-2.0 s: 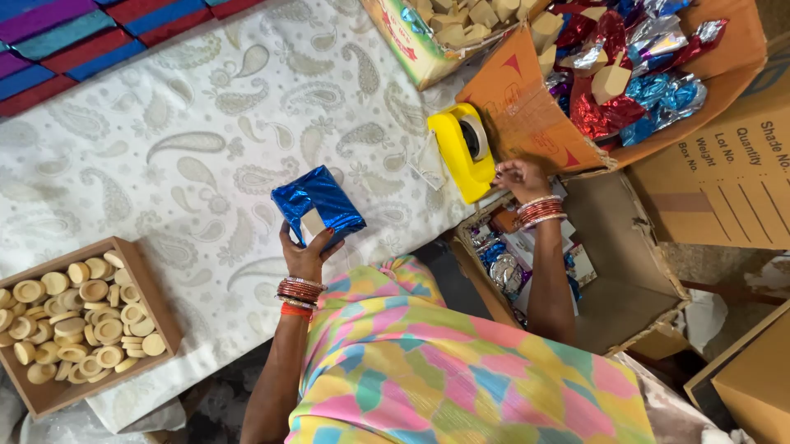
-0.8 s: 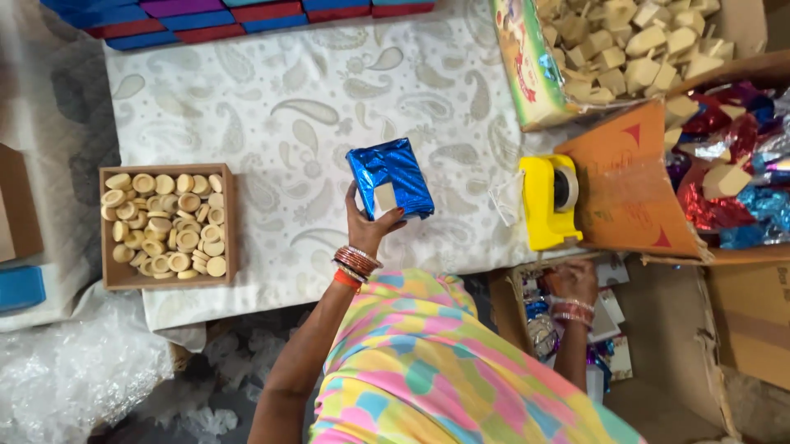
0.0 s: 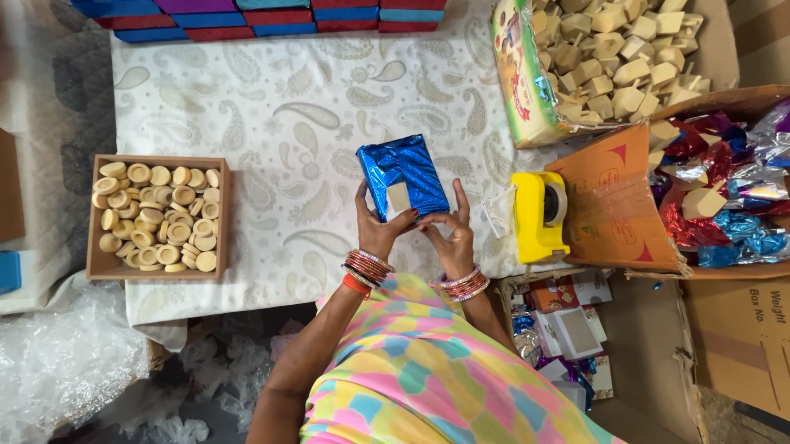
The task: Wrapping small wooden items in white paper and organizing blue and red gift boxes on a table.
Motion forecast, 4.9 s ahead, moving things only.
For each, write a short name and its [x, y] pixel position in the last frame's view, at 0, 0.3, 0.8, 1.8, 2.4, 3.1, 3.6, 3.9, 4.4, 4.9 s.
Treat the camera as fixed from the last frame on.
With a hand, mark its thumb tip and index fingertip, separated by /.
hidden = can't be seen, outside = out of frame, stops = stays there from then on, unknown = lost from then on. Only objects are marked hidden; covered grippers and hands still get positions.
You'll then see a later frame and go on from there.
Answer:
blue foil-wrapped gift box: [402, 179] [406, 180] [413, 184] [388, 189] [398, 199] [410, 195] [424, 184] [430, 190] [419, 192] [385, 209]
left hand: [411, 212]/[371, 178] [416, 214]/[373, 179] [424, 226]/[374, 174] [396, 217]/[359, 190] [404, 216]/[371, 198] [407, 209]/[362, 188] [168, 181]/[163, 193] [365, 244]/[360, 228] [381, 236]/[370, 221] [316, 217]/[144, 197]
right hand: [419, 226]/[422, 225] [430, 218]/[434, 214] [435, 216]/[459, 168] [414, 237]/[469, 195] [427, 225]/[426, 203] [437, 223]/[436, 210] [445, 214]/[448, 199] [450, 194]/[449, 196] [445, 202]/[442, 199] [419, 225]/[416, 217]

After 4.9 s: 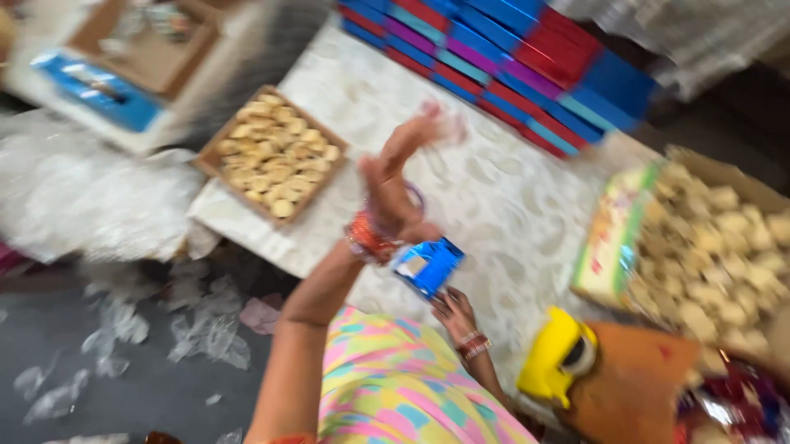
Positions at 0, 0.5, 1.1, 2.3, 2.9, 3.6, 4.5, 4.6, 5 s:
blue foil-wrapped gift box: [428, 265] [426, 272] [435, 245] [435, 223] [577, 39] [558, 38] [569, 37] stops
left hand: [441, 238]/[367, 151] [394, 260]/[396, 260] [425, 243]/[426, 224] [379, 210]/[366, 194] [379, 219]/[363, 203] [377, 222]/[361, 208] [382, 208]/[366, 193] [382, 205]/[366, 189] [364, 259]/[373, 234]
right hand: [448, 297]/[448, 289] [450, 294]/[450, 289] [453, 267]/[434, 265] [429, 261]/[438, 205] [552, 98]/[597, 24] [546, 92]/[569, 26] [411, 285]/[425, 261] [413, 305]/[426, 282] [421, 314]/[432, 292]

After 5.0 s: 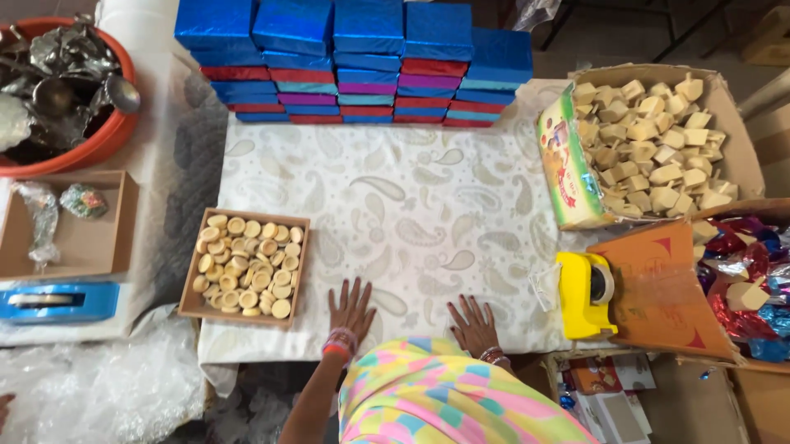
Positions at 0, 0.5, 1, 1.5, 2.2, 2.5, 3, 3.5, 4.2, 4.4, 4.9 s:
left hand: [374, 308]/[368, 281] [346, 327]/[352, 320] [364, 301]/[409, 231] [425, 308]/[407, 201] [369, 239]/[421, 201] [369, 218]/[419, 185] [369, 196]/[405, 176] [400, 267]/[375, 247] [406, 273]/[381, 257] [405, 275]/[379, 260] [399, 270]/[376, 254]
right hand: [452, 326]/[450, 301] [487, 333]/[488, 335] [539, 258]/[482, 241] [515, 300]/[467, 247] [505, 216]/[484, 205] [497, 198]/[476, 188] [474, 180]/[450, 174] [584, 174]/[614, 146] [598, 185]/[602, 170] [603, 182]/[602, 161] [610, 156]/[626, 128]

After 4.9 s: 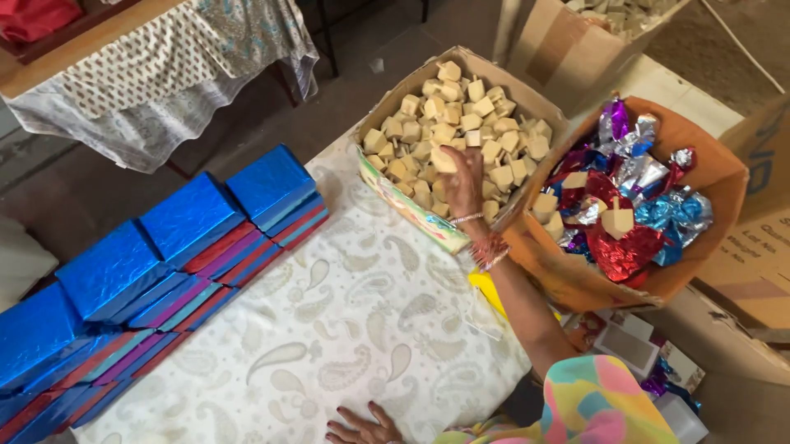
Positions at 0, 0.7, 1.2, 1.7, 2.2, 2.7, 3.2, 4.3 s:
wooden spinning top: [443, 160] [396, 357] stops
white tissue paper: [481, 318] [481, 318] [491, 302] [455, 321] [435, 380] [475, 329] [416, 380] [392, 346]
left hand: [369, 399]/[338, 407] [361, 395]/[338, 393] [350, 426]/[346, 417] [405, 407]/[405, 392] [422, 384]/[431, 375] [420, 372]/[399, 364] [412, 367]/[398, 353] [408, 376]/[385, 360]
right hand: [448, 176]/[438, 152] [410, 374]/[408, 339] [496, 317]/[501, 292] [474, 317]/[470, 310] [437, 378]/[432, 366] [475, 326]/[478, 320] [427, 391]/[412, 365] [415, 357]/[403, 352]

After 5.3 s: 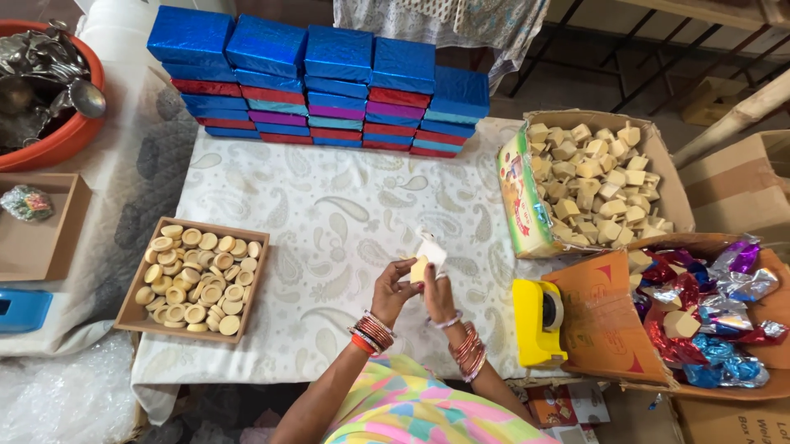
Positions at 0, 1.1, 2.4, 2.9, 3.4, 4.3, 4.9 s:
wooden spinning top: [418, 270] [419, 272] [425, 289] [420, 291] [419, 286] [430, 291] [424, 272]
white tissue paper: [431, 252] [434, 263] [434, 265] [427, 269] [430, 269] [439, 271] [441, 266]
left hand: [419, 285]/[414, 261] [420, 281]/[413, 265] [434, 298]/[417, 255] [429, 301]/[419, 256] [424, 300]/[422, 260] [433, 299]/[421, 274] [427, 285]/[418, 265]
right hand: [432, 270]/[423, 282] [440, 274]/[418, 281] [435, 273]/[424, 280] [428, 273]/[422, 283] [431, 276]/[430, 283] [447, 273]/[433, 280] [447, 279]/[435, 304]

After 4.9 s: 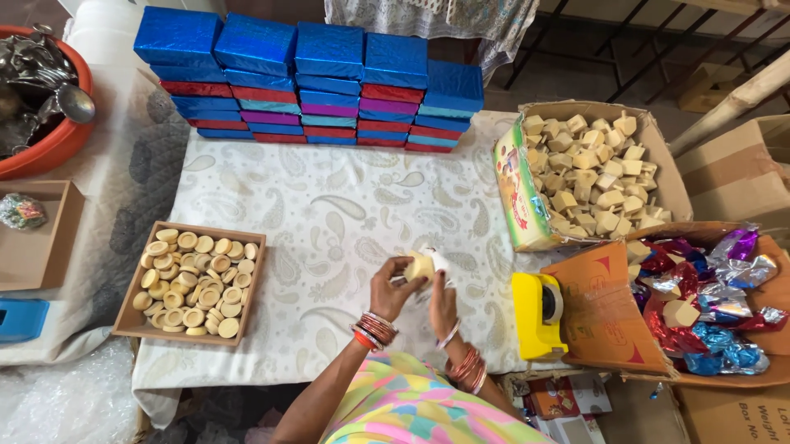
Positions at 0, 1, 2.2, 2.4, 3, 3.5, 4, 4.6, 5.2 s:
white tissue paper: [437, 261] [422, 271] [426, 280] [434, 255] [433, 257] [427, 264] [427, 268] [421, 279] [428, 257]
left hand: [424, 281]/[413, 261] [419, 282]/[400, 253] [413, 268]/[403, 256] [423, 280]/[416, 269] [415, 270]/[411, 254] [411, 271]/[409, 258] [408, 274]/[411, 266] [406, 274]/[407, 260] [413, 283]/[413, 269]
right hand: [444, 274]/[433, 300] [420, 278]/[415, 262] [424, 297]/[427, 270] [442, 276]/[424, 273] [437, 272]/[422, 276] [429, 274]/[426, 248] [431, 286]/[424, 281] [421, 297]/[425, 260] [434, 274]/[436, 242]

